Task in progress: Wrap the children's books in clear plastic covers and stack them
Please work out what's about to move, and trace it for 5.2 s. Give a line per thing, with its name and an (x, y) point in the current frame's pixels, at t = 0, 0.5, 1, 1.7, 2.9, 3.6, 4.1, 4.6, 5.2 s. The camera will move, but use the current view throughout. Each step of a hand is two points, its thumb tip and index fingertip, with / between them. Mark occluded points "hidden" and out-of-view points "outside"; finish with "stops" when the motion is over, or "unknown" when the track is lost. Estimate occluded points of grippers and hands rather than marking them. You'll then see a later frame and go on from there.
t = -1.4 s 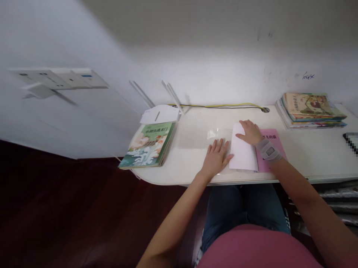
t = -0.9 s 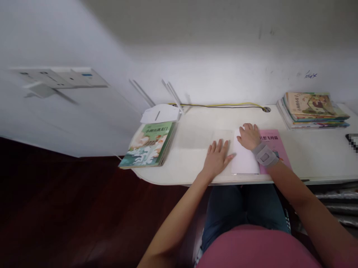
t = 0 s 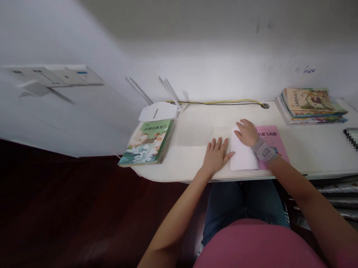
pink children's book: (258, 148) (258, 148) (254, 148) (251, 150) (260, 152) (255, 148) (253, 146) stops
clear plastic book cover: (222, 148) (222, 148) (222, 149) (216, 152) (259, 151) (255, 146) stops
left hand: (233, 153)/(227, 140) (230, 153)/(224, 139) (231, 152)/(223, 139) (208, 155)/(201, 143) (248, 133)/(242, 131) (237, 126)/(237, 125) (256, 136)/(253, 131) (251, 140)/(251, 131) (233, 131)/(230, 126)
right hand: (236, 132)/(237, 125) (240, 150)/(241, 137) (236, 148)/(241, 133) (224, 161)/(231, 143) (284, 142)/(285, 145) (276, 133)/(276, 133) (272, 129)/(270, 127) (250, 138)/(249, 132) (260, 138)/(260, 134)

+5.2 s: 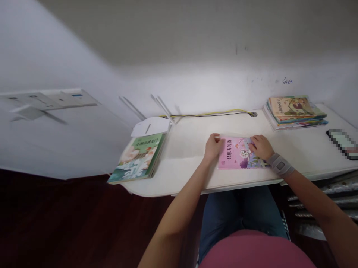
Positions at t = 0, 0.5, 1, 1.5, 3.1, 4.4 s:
pink children's book: (243, 153) (242, 153) (242, 155) (241, 156) (294, 105) (294, 105)
clear plastic book cover: (243, 153) (242, 153) (242, 155) (241, 156) (294, 105) (294, 105)
left hand: (222, 140)/(220, 135) (228, 141)/(225, 139) (228, 141)/(224, 141) (230, 139)/(225, 140) unknown
right hand: (249, 145)/(249, 141) (257, 139)/(255, 140) (257, 139)/(261, 141) (256, 153)/(257, 145) (262, 150)/(260, 145) (259, 151)/(258, 138)

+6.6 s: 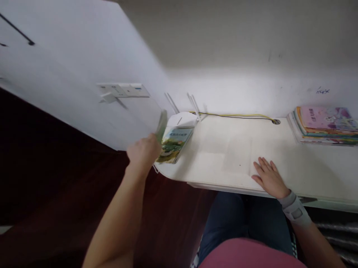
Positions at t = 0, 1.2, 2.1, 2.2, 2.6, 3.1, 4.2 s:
green children's book: (161, 130) (250, 156) (248, 155) (246, 155) (242, 156) (235, 156) (246, 155)
clear plastic book cover: (238, 155) (233, 155) (231, 155) (230, 153) (228, 154) (230, 156) (240, 158)
left hand: (158, 141)/(159, 144) (232, 158)/(230, 150) (232, 161)/(227, 153) (224, 160)/(223, 151) (218, 162)/(221, 151) (218, 158)/(219, 157) (268, 175)/(276, 161)
right hand: (253, 176)/(254, 164) (255, 168)/(257, 155) (254, 173)/(256, 158) (254, 173)/(257, 158) (251, 179)/(251, 161) (247, 177)/(248, 163) (268, 168)/(264, 156)

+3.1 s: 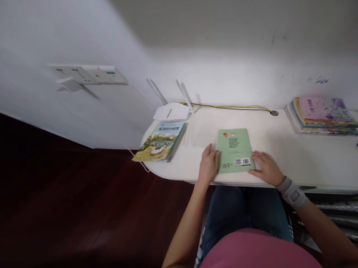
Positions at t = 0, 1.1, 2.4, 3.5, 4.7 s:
green children's book: (235, 150) (246, 149) (241, 152) (250, 154) (251, 152)
clear plastic book cover: (229, 150) (240, 151) (245, 153) (244, 154) (230, 150)
left hand: (217, 153)/(218, 152) (270, 167)/(278, 153) (263, 169)/(268, 160) (237, 155)/(231, 146) (217, 155)/(212, 143)
right hand: (249, 171)/(248, 156) (269, 161)/(265, 148) (269, 175)/(272, 157) (265, 168)/(268, 154) (241, 165)/(242, 151)

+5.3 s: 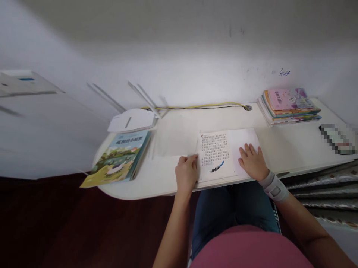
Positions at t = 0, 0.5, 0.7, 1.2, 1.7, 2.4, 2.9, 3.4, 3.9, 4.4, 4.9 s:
green children's book: (229, 155) (229, 154) (232, 154) (232, 154) (231, 154) (244, 147) (250, 148) (256, 149) (256, 148) (255, 146) (241, 149)
clear plastic book cover: (210, 156) (210, 155) (211, 155) (211, 155) (209, 154) (235, 137) (220, 152) (221, 152) (220, 152) (220, 150) (213, 150)
left hand: (193, 161)/(196, 156) (193, 161)/(196, 154) (195, 161)/(198, 153) (194, 162)/(198, 153) (193, 161)/(194, 153) (227, 131)/(225, 122) (196, 159)/(200, 155) (247, 163)/(238, 151) (253, 168)/(240, 152) (247, 166)/(240, 150) (219, 153)/(222, 143)
right hand: (239, 159)/(239, 149) (230, 175)/(230, 155) (234, 177)/(232, 156) (238, 176)/(233, 165) (201, 155)/(199, 150) (236, 140)/(231, 129) unknown

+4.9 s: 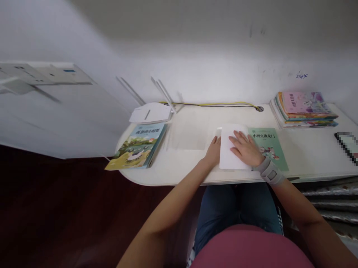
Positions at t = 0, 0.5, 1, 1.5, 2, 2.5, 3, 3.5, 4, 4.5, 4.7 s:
green children's book: (252, 148) (261, 148) (258, 148) (258, 149) (258, 149) (257, 150) (256, 150) (255, 153) stops
clear plastic book cover: (223, 147) (228, 146) (225, 147) (223, 148) (223, 149) (222, 148) (222, 150) (215, 155) stops
left hand: (229, 150)/(232, 141) (233, 148)/(230, 138) (235, 153)/(230, 138) (236, 151)/(227, 136) (236, 150)/(226, 134) (236, 151)/(227, 135) (221, 145)/(220, 132) (204, 146)/(206, 139) (205, 157)/(206, 153) (205, 164)/(206, 157) (204, 164)/(206, 158)
right hand: (231, 148)/(228, 138) (238, 144)/(233, 138) (238, 137)/(235, 126) (240, 134)/(242, 127) (239, 136)/(240, 130) (237, 135)/(238, 130) (242, 131)/(245, 123) (239, 147)/(241, 132) (240, 143)/(243, 131) (239, 162)/(244, 143) (239, 162)/(243, 143)

